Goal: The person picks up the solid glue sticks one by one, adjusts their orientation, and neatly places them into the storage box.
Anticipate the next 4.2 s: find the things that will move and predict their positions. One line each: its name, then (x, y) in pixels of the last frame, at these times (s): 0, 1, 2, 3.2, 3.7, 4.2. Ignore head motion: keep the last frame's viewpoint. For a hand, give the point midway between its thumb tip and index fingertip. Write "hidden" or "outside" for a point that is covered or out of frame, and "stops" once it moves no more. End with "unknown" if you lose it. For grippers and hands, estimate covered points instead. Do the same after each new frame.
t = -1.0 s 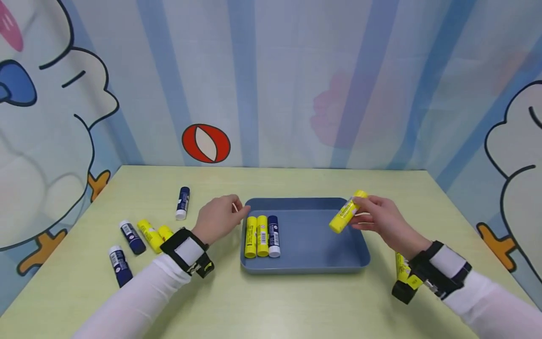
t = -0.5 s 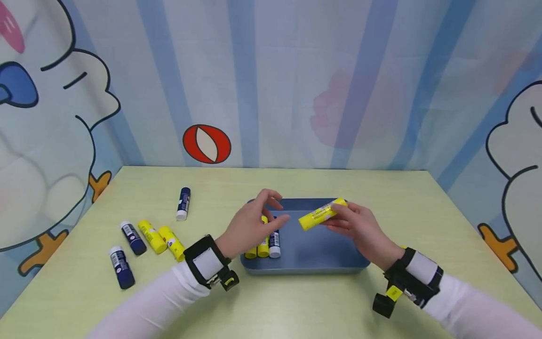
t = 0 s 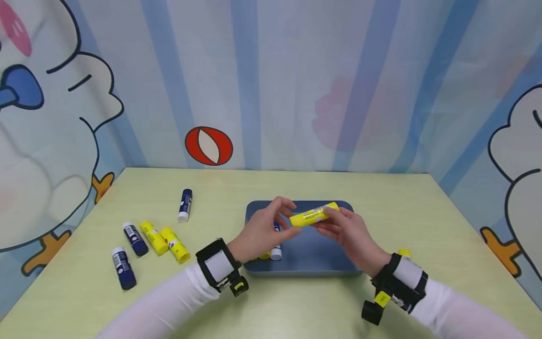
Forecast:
yellow glue stick: (314, 215) (306, 243) (306, 228) (286, 239) stops
left hand: (295, 216) (291, 225) (247, 227) (246, 232) stops
right hand: (319, 206) (301, 235) (302, 223) (285, 235) (286, 234) (337, 225)

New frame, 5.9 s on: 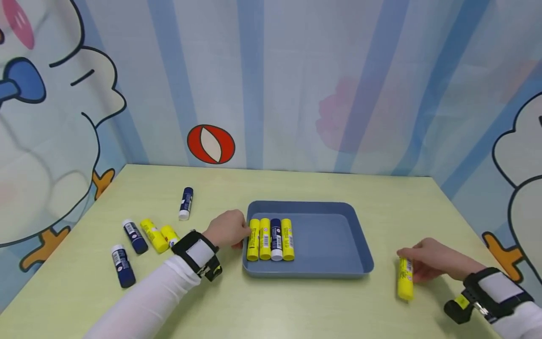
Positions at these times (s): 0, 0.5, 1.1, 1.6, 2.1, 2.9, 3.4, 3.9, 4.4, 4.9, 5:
yellow glue stick: (406, 278) (368, 240) (320, 219) (310, 219) (310, 240) (308, 240) (311, 228) (304, 236) (298, 240) stops
left hand: (247, 232) (249, 223) (291, 212) (293, 219) (294, 224) (276, 211) (247, 225) (247, 231) stops
right hand: (391, 253) (366, 219) (327, 207) (319, 208) (306, 230) (303, 234) (306, 223) (300, 231) (295, 235) (300, 233) (305, 231)

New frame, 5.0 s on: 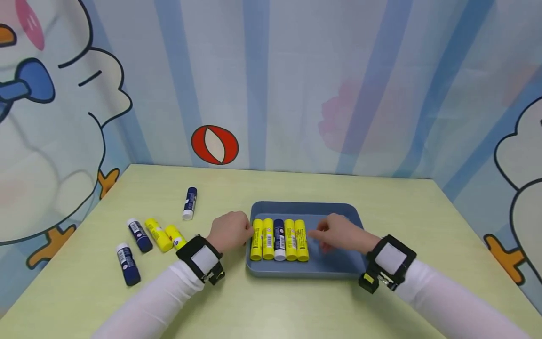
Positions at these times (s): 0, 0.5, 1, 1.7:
right hand: (308, 232) (358, 218) (353, 230) (354, 231)

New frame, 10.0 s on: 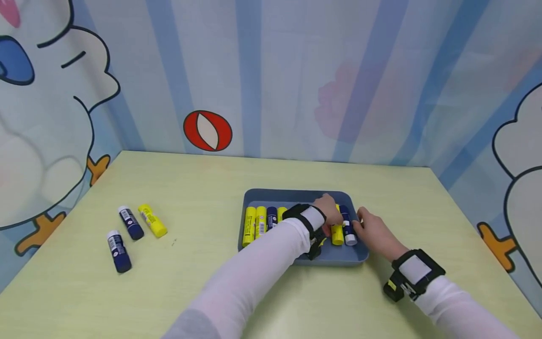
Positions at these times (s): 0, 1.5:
left hand: (328, 208) (284, 190)

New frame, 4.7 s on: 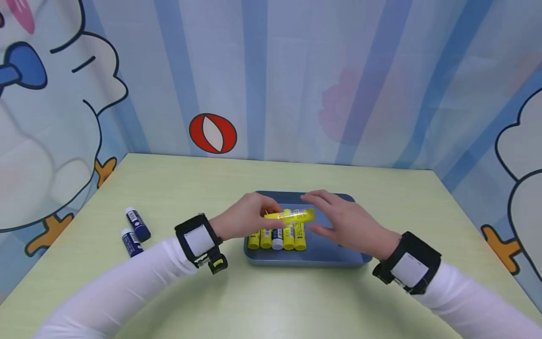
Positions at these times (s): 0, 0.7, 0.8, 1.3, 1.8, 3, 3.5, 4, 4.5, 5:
yellow glue stick: (290, 217) (295, 229) (299, 227) (331, 212) (326, 219) (330, 230) stops
left hand: (283, 217) (286, 224) (279, 218) (248, 219) (247, 223) (246, 223) (248, 223) (250, 224) (190, 212) (141, 219)
right hand: (302, 212) (302, 229) (305, 227) (331, 217) (328, 225) (338, 208) (354, 224) stops

